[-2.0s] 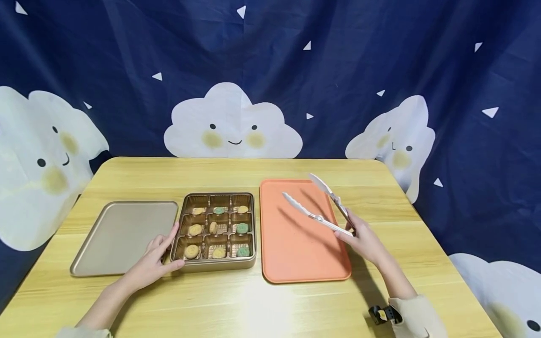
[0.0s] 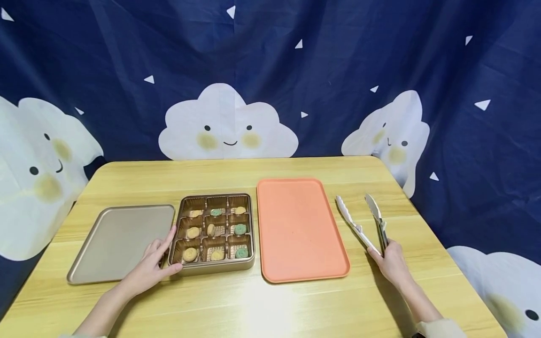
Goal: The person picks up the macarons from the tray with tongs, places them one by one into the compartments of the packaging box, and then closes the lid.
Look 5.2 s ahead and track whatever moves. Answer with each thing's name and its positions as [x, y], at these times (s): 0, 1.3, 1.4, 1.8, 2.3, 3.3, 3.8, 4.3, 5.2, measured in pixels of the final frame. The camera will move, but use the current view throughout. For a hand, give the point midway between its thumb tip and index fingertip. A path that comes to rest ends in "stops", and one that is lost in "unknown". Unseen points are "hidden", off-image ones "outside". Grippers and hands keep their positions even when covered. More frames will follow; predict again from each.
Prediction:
left hand: [175, 247] [175, 247] [175, 247] [176, 247] [175, 248] [125, 251] [89, 250] [77, 252] [91, 250]
right hand: [374, 252] [358, 220] [352, 217] [331, 207] [294, 205] [222, 215] [171, 241] [122, 271] [136, 260]

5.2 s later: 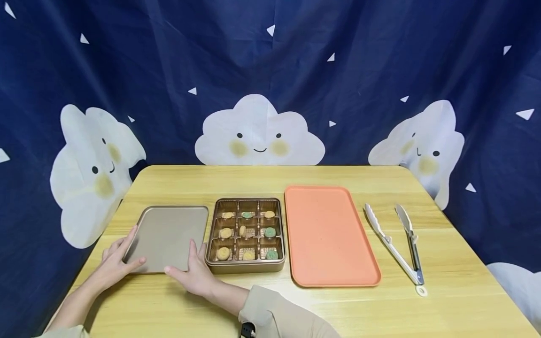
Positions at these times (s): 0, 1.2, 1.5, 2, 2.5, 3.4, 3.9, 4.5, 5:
square champagne metal lid: [167, 238] [162, 226] [169, 222] [174, 216] [180, 210] [202, 198] [222, 202] [233, 213] [242, 215]
left hand: [137, 242] [117, 229] [124, 225] [126, 220] [128, 213] unknown
right hand: [177, 253] [189, 237] [201, 228] [208, 218] [220, 208] [259, 196] [278, 192] [281, 189] [291, 197]

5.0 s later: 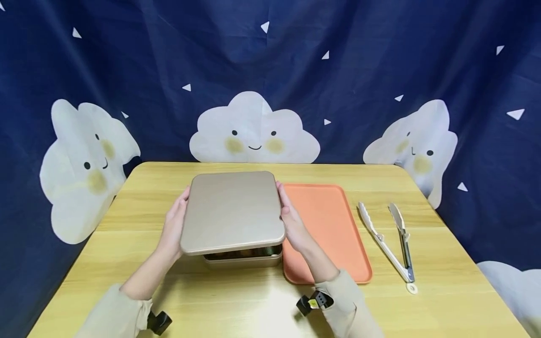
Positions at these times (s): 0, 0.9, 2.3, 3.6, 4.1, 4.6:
square champagne metal lid: [232, 211] [242, 219] [243, 225] stops
left hand: [184, 191] [196, 200] [203, 208] [207, 213] stops
right hand: [282, 194] [280, 207] [273, 213] stops

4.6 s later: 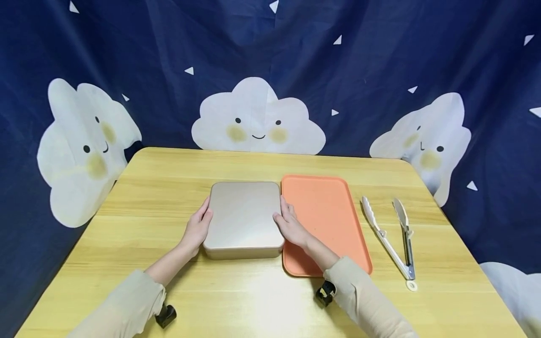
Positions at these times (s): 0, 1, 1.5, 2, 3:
left hand: [206, 202] [226, 190] [227, 192] [229, 212] [230, 211]
right hand: [277, 204] [264, 191] [265, 192] [266, 209] [266, 211]

